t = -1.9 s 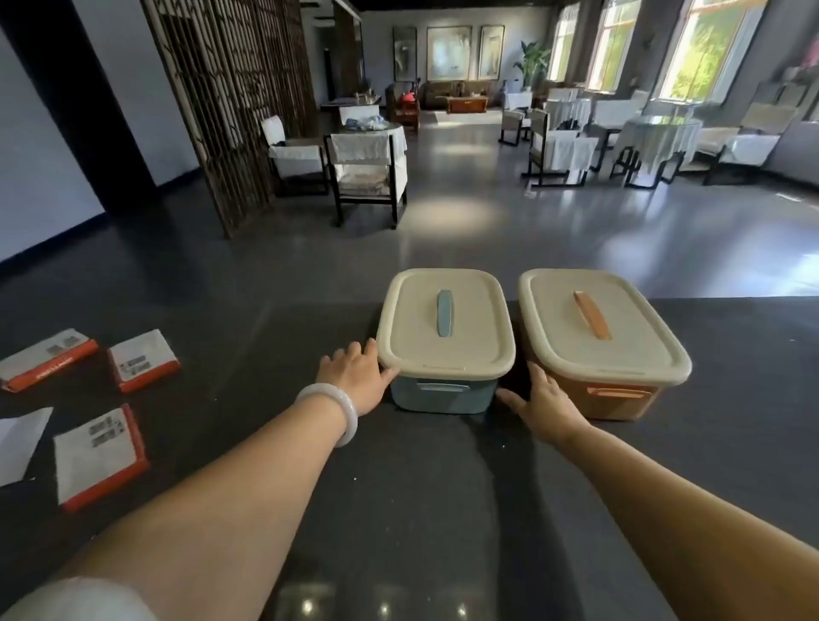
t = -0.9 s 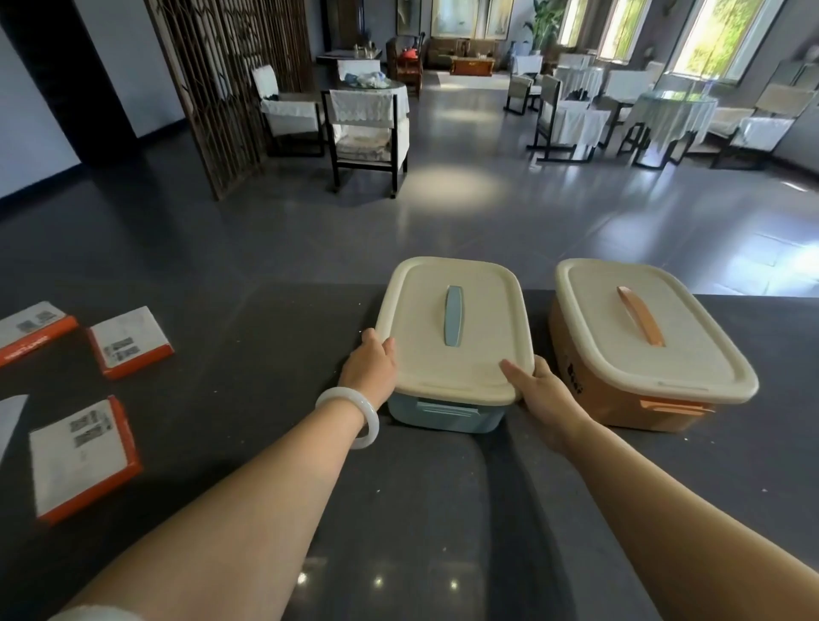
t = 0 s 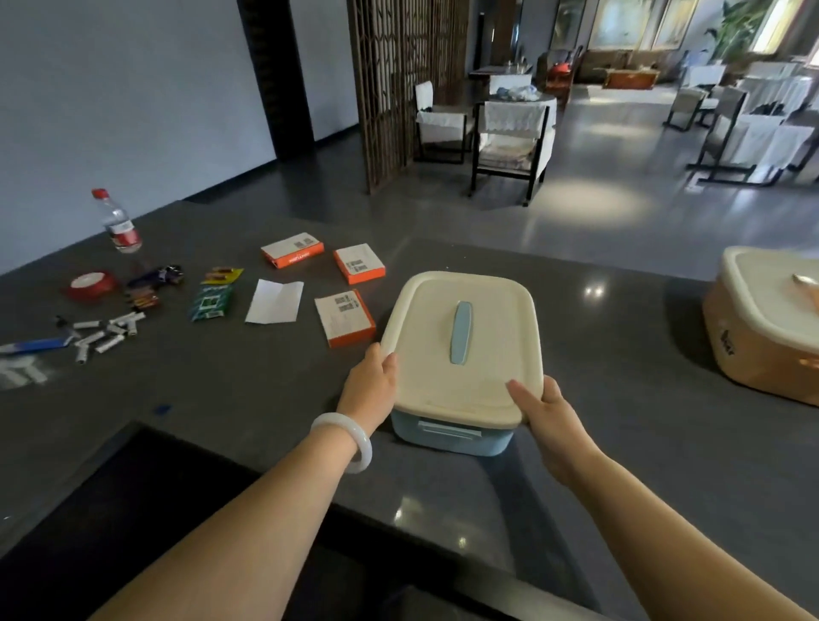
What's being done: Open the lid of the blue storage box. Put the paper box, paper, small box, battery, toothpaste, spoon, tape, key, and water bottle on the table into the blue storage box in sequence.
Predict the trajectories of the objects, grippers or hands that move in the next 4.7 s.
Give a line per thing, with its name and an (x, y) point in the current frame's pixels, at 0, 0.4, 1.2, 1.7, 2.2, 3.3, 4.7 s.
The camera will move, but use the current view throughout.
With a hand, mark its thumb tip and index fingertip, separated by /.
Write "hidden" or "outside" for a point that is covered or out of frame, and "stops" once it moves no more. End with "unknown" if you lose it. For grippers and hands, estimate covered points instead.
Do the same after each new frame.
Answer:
blue storage box: (453, 430) (375, 462) (315, 480) (345, 395) stops
cream lid with blue handle: (461, 342) (387, 366) (345, 379) (357, 374) (417, 344) (594, 453) (587, 431)
left hand: (392, 351)/(392, 358) (311, 375)/(317, 381) (271, 378)/(273, 381) (288, 351)/(299, 353) (345, 313)/(349, 311) (540, 436)/(510, 416) (454, 354)/(442, 354)
right hand: (510, 379)/(521, 373) (434, 408)/(453, 400) (383, 430)/(412, 422) (409, 394)/(426, 378) (472, 370)/(493, 355) (661, 481)/(692, 467) (512, 363)/(514, 364)

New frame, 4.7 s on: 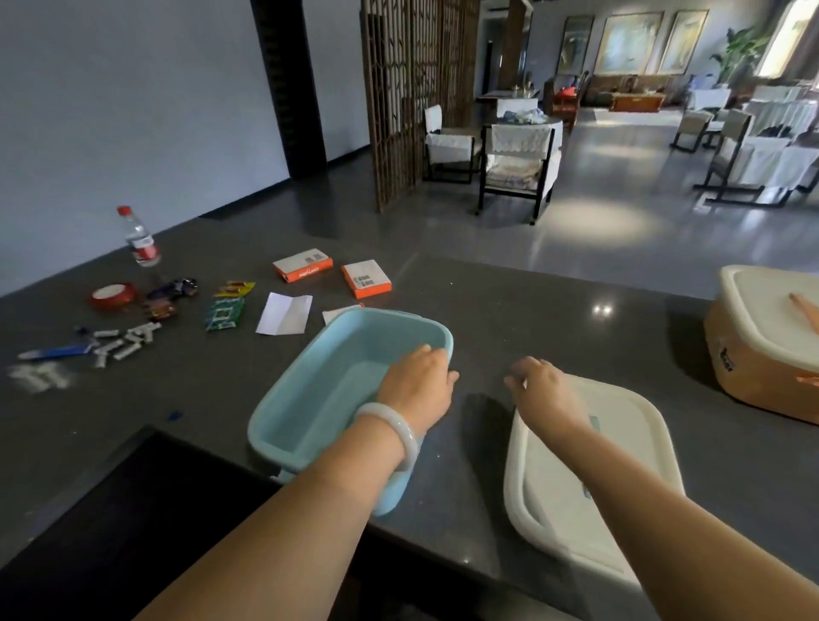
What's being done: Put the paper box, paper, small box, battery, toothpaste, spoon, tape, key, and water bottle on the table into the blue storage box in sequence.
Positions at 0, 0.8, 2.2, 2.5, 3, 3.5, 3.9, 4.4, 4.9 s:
white and orange paper box: (303, 265) (303, 265) (303, 265) (303, 265) (306, 261) (305, 264) (304, 242) (336, 260) (361, 294)
white and orange paper box: (367, 278) (367, 278) (367, 278) (361, 277) (367, 278) (359, 275) (354, 243) (378, 265) (384, 330)
left hand: (453, 364)/(441, 364) (218, 343)/(214, 327) (294, 283)/(295, 277) (306, 278)/(305, 273) (313, 275)/(300, 242) (308, 274)/(290, 249) (305, 253)/(286, 225) (332, 278)/(320, 237) (362, 315)/(342, 270)
right hand: (509, 374)/(511, 375) (277, 340)/(283, 320) (322, 281)/(349, 264) (339, 284)/(378, 259) (352, 286)/(385, 268) (350, 285)/(378, 266) (346, 259)/(379, 237) (372, 286)/(419, 255) (386, 365)/(414, 312)

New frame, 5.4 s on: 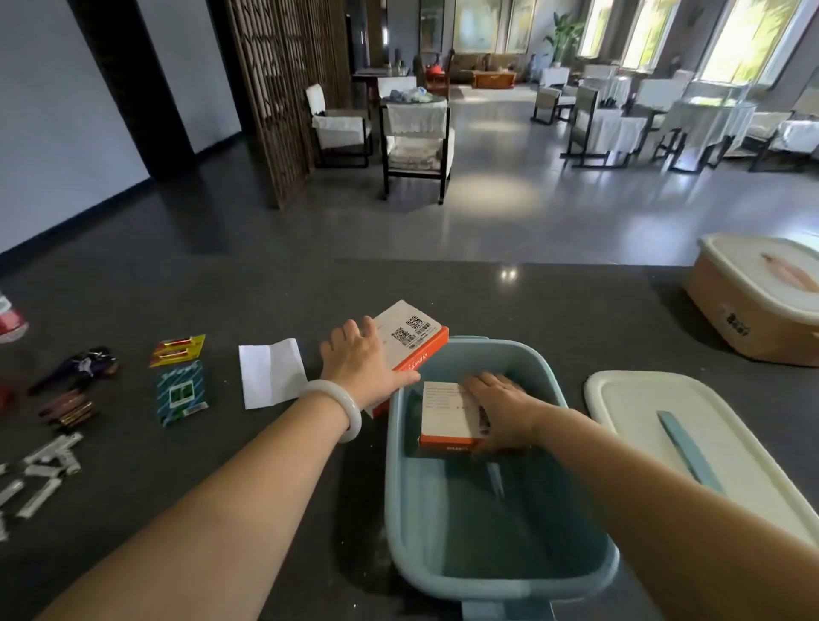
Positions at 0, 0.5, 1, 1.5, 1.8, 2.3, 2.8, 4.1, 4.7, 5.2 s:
white and orange paper box: (399, 342) (401, 344) (401, 344) (401, 344) (400, 344) (426, 334) (467, 386) (479, 411) stops
white and orange paper box: (466, 416) (454, 423) (456, 423) (462, 421) (463, 422) (515, 442) stops
left hand: (418, 373)/(369, 318) (418, 376)/(369, 318) (418, 374)/(370, 318) (418, 375)/(370, 317) (418, 374)/(371, 317) (442, 368)/(395, 302) (479, 428)/(454, 337) (485, 463)/(468, 367) (479, 454)/(430, 369) (476, 459)/(439, 377)
right hand: (465, 452)/(459, 378) (456, 460)/(458, 388) (456, 462)/(461, 383) (465, 460)/(467, 385) (464, 464)/(468, 385) (521, 382)/(543, 344) (533, 386)/(537, 383) stops

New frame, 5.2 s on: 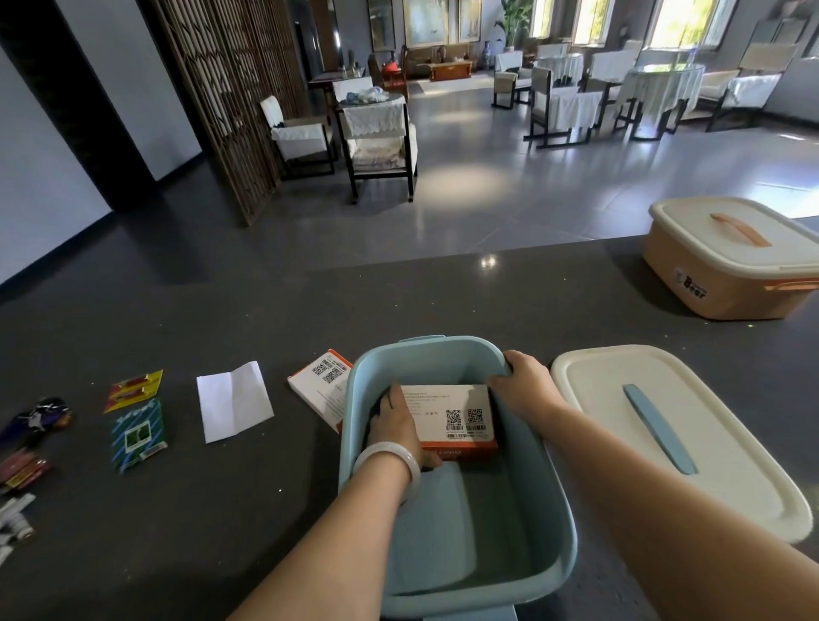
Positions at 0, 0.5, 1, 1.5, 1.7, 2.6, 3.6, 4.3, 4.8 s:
left hand: (443, 462)/(399, 382) (448, 457)/(387, 390) (456, 450)/(382, 404) (450, 450)/(391, 411) (451, 452)/(392, 410) (402, 377)/(372, 356) (242, 419)/(227, 402) (235, 408)/(200, 390) (227, 402)/(213, 398)
right hand: (493, 377)/(494, 372) (494, 376)/(491, 370) (492, 374)/(494, 374) (490, 374)/(493, 374) (491, 373)/(491, 373) (466, 329)/(480, 320) (284, 398)/(323, 352) (291, 404)/(351, 360) (288, 400)/(349, 354)

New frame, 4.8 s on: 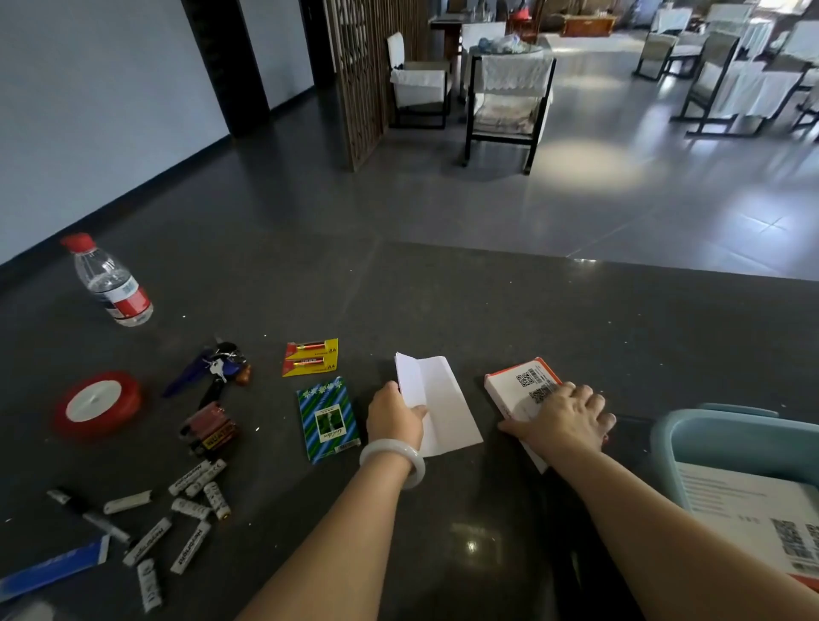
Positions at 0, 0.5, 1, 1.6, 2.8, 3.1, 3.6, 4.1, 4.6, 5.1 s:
white and orange paper box: (531, 406) (533, 390) (721, 344) outside outside outside outside hidden hidden hidden
folded white paper: (436, 405) (438, 396) (487, 358) (638, 393) (649, 409) (653, 411) (653, 410) (658, 411) (766, 487) (751, 470)
left hand: (421, 404)/(403, 393) (419, 394)/(412, 383) (464, 362)/(447, 348) (635, 404)/(612, 390) (647, 419)/(620, 404) (650, 421)/(621, 403) (652, 419)/(621, 401) (654, 419)/(628, 402) (791, 477)/(768, 458) (676, 423)/(641, 424)
right hand: (496, 422)/(573, 381) (495, 408)/(568, 362) (632, 357)/(727, 301) outside (766, 579)/(740, 443) (764, 574)/(741, 442) (770, 589)/(748, 441) (811, 505)/(792, 426) outside outside

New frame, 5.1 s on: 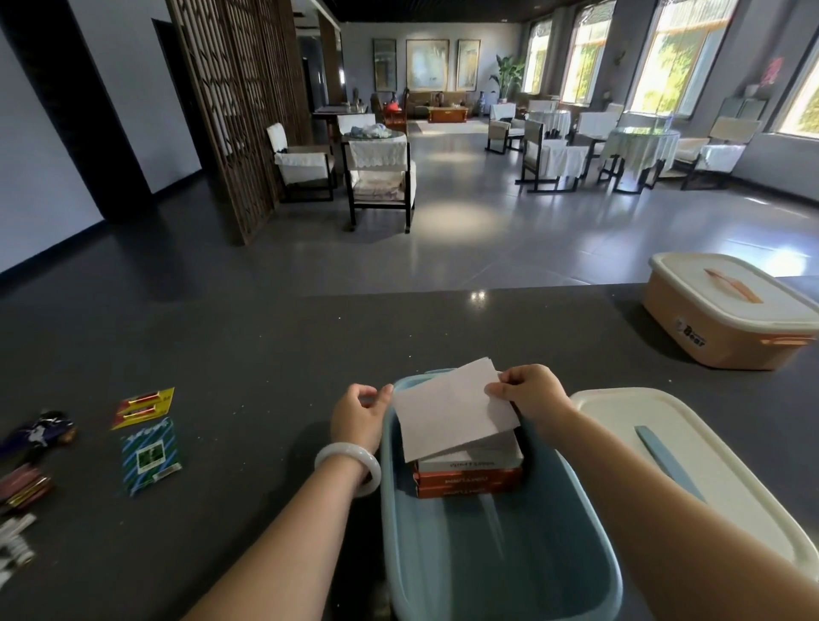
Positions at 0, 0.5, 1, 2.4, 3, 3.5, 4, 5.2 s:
folded white paper: (454, 410) (452, 429) (452, 428) (454, 431) (456, 430) (457, 431) (456, 428) (421, 428)
left hand: (388, 384)/(377, 393) (390, 391)/(387, 397) (390, 391)/(387, 398) (388, 391)/(386, 399) (387, 390)/(385, 397) (387, 390)/(383, 397) (387, 389)/(382, 401) (107, 496)/(92, 493)
right hand: (488, 391)/(494, 395) (497, 409)/(492, 413) (497, 407)/(490, 410) (450, 447)/(474, 425) (447, 442)/(486, 418) (447, 442)/(491, 410) (464, 419)/(487, 383) (159, 481)/(185, 430)

